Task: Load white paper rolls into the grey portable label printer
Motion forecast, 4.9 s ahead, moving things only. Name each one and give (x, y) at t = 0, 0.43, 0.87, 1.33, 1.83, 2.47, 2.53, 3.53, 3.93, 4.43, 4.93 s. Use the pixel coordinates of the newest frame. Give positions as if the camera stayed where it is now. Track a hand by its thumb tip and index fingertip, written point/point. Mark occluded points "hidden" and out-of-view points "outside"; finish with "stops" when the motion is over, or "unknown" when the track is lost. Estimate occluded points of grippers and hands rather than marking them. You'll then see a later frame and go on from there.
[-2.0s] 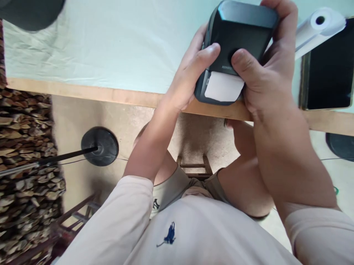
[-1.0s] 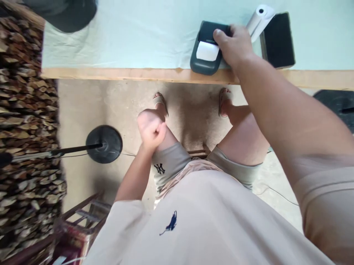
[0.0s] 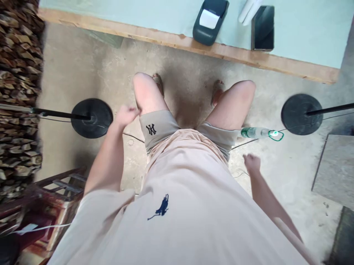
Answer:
grey portable label printer: (210, 21) (210, 21) (210, 21) (205, 15) outside (203, 6) (205, 4) (199, 4) (199, 3) (198, 7) (197, 1)
thin white paper roll with wide black core: hidden hidden hidden hidden hidden (202, 17) (207, 5) outside (222, 15) (221, 19) (221, 19)
thick white paper roll with narrow core: (249, 10) (249, 10) (249, 10) (249, 10) (249, 10) (249, 10) (249, 10) (249, 10) (249, 10) (243, 4) outside
left hand: (148, 111)/(144, 114) (155, 140)/(134, 144) (172, 40)/(165, 57) (197, 0)/(197, 6) outside outside/(202, 7) outside/(205, 4) outside/(200, 3) outside/(201, 3) outside outside

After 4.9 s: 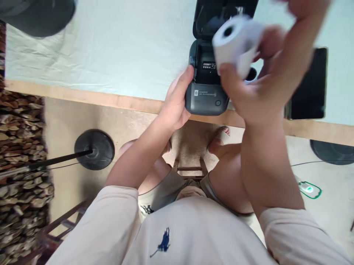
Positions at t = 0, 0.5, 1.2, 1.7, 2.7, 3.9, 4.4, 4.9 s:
grey portable label printer: (208, 75) (210, 81) (207, 77) (214, 80) (205, 82) (216, 89) (216, 85) (218, 88)
thick white paper roll with narrow core: (235, 44) (225, 66) (209, 77) hidden hidden (221, 84) (220, 85) (222, 84)
left hand: (192, 67)/(211, 69) (196, 70)/(210, 76) (203, 85)/(206, 74) (201, 100)/(205, 72) (178, 67)/(206, 72) (200, 72)/(224, 78) (199, 68)/(227, 71) (205, 75)/(217, 82)
right hand: (236, 66)/(262, 15) (224, 82)/(223, 61) (221, 83)/(216, 81) (238, 56)/(240, 21) (214, 87)/(207, 52) (223, 84)/(220, 70) (238, 71)/(226, 56) (230, 77)/(224, 66)

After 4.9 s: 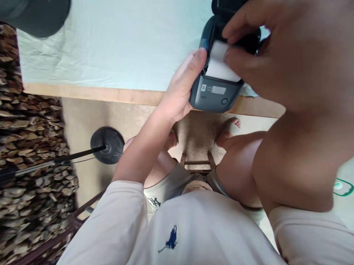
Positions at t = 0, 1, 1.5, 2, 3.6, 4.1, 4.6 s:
grey portable label printer: (220, 66) (214, 55) (216, 52) (217, 53) (230, 58) (223, 61) (218, 59)
thin white paper roll with wide black core: (254, 59) (254, 59) (254, 59) (253, 52) (225, 66) hidden hidden
thick white paper roll with narrow core: (224, 59) (274, 23) (300, 4) stops
left hand: (203, 50)/(218, 58) (186, 41)/(212, 46) (189, 40)/(214, 45) (191, 39)/(214, 36) (214, 83)/(219, 50) (207, 58)/(221, 41) (186, 46)/(214, 50)

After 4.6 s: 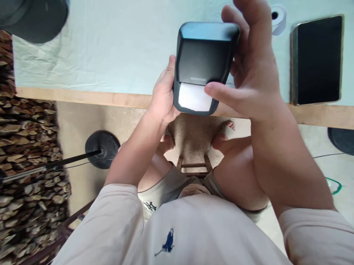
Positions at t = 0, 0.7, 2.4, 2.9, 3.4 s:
grey portable label printer: (204, 68) (218, 65) (202, 60) (204, 63) (205, 63)
thin white paper roll with wide black core: hidden (221, 55) (241, 64) (244, 57) hidden
thick white paper roll with narrow core: (278, 21) (278, 21) (278, 21) (275, 22) (248, 14)
left hand: (176, 55)/(201, 59) (190, 57)/(211, 59) (179, 52)/(198, 63) (180, 56)/(203, 55) (184, 58)/(200, 57)
right hand: (212, 90)/outside (267, 27)/(285, 4) (243, 74)/(252, 56) (251, 38)/(271, 13) (249, 29)/outside

